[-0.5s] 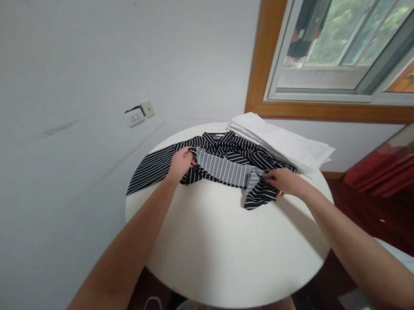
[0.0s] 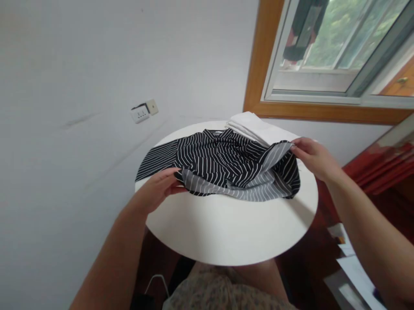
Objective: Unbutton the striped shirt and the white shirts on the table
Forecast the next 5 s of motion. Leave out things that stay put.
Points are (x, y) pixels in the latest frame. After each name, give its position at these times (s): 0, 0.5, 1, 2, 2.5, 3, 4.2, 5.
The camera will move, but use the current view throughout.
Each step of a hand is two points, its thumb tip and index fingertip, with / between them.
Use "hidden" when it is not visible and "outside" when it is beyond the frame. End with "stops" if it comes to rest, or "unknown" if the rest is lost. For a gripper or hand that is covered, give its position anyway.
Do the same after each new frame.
black and white striped shirt: (223, 164) (219, 186) (223, 183) (223, 195) (220, 196) (224, 198) (223, 197) (222, 193)
left hand: (184, 175)/(187, 176) (171, 181)/(166, 195) (216, 217)/(208, 220) (204, 207)/(208, 187) (192, 217)/(198, 194) (211, 177)/(215, 174) (213, 150)/(212, 151) (213, 148)/(213, 150)

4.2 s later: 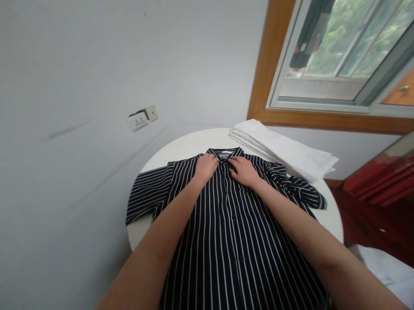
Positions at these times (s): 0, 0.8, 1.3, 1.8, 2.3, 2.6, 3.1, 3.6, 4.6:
left hand: (217, 164)/(217, 164) (217, 162)/(218, 164) (218, 163)/(216, 157) (215, 163)/(212, 154) (212, 161)/(211, 153) (165, 165)/(168, 161) (145, 178)/(138, 178) (136, 174)/(132, 178) (201, 193)/(193, 194)

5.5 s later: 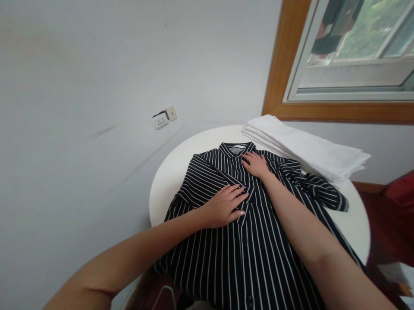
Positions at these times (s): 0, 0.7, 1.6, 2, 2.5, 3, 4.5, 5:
black and white striped shirt: (245, 211) (237, 210) (238, 209) (225, 210) (224, 209) (236, 209) (231, 208) (228, 210)
left hand: (243, 214)/(249, 197) (202, 165)/(200, 160) (201, 165)/(199, 159) (186, 167)/(185, 161) (213, 169)/(220, 161) (237, 189)/(243, 180) (221, 179)/(218, 178) (213, 179)/(210, 176)
right hand: (243, 162)/(242, 156) (244, 161)/(243, 153) (241, 180)/(244, 169) (225, 177)/(229, 167) (235, 171)/(235, 165) (296, 169)/(295, 170) (272, 162)/(277, 165) (272, 153)/(272, 161)

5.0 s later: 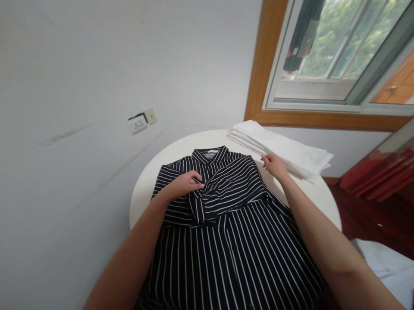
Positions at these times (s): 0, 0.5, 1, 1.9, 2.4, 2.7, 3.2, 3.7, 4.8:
black and white striped shirt: (221, 217) (222, 213) (223, 214) (227, 216) (227, 214) stops
left hand: (205, 185)/(201, 182) (209, 185)/(208, 182) (211, 189)/(213, 184) (215, 191)/(217, 186) (217, 184)/(219, 182) (218, 178)/(220, 177) (216, 175)/(220, 175) (215, 180)/(218, 176) (211, 161)/(209, 160)
right hand: (259, 156)/(259, 163) (257, 160)/(259, 163) (236, 163)/(239, 162) (247, 179)/(245, 169) (247, 173)/(246, 164) (247, 168)/(246, 161) (231, 201)/(224, 194) (234, 204)/(225, 198) (240, 164)/(239, 159)

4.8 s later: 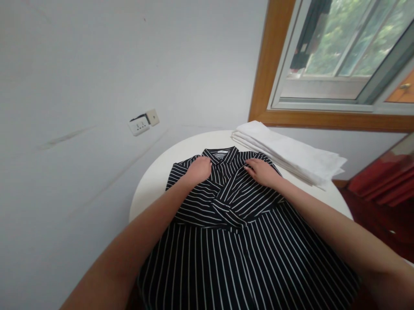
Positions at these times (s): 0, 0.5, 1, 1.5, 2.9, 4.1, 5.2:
black and white striped shirt: (232, 220) (231, 216) (230, 215) (229, 214) (234, 236) (234, 234) (224, 214)
left hand: (214, 165)/(213, 164) (208, 164)/(205, 157) (202, 153)/(198, 152) (206, 152)/(203, 151) (195, 225)/(202, 226) (198, 192)/(197, 178) (194, 171)/(193, 161)
right hand: (245, 169)/(244, 163) (238, 161)/(241, 155) (238, 152)/(243, 153) (235, 149)/(237, 148) (274, 218)/(258, 211) unknown

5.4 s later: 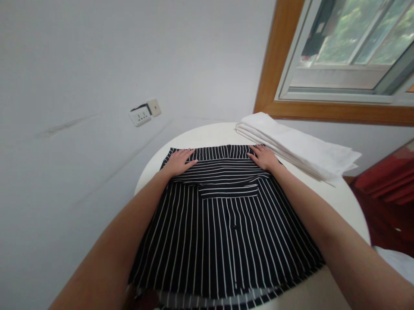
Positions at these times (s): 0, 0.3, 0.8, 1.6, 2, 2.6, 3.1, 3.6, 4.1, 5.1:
black and white striped shirt: (226, 205) (227, 203) (227, 205) (230, 201) (229, 197) (230, 191) (224, 167) stops
left hand: (196, 161)/(194, 150) (199, 161)/(201, 152) (213, 191)/(214, 177) (214, 258)/(223, 242) (190, 254)/(194, 247) (163, 222)/(170, 212) (188, 156)/(181, 160) (181, 165)/(176, 164) (178, 159)/(172, 159) (215, 175)/(216, 165)
right hand: (248, 154)/(250, 146) (249, 153)/(249, 145) (245, 190)/(240, 174) (281, 252)/(261, 237) (299, 231)/(289, 226) (311, 206)/(300, 198) (259, 151)/(262, 153) (259, 160)/(263, 158) (259, 149)/(261, 148) (234, 169)/(232, 163)

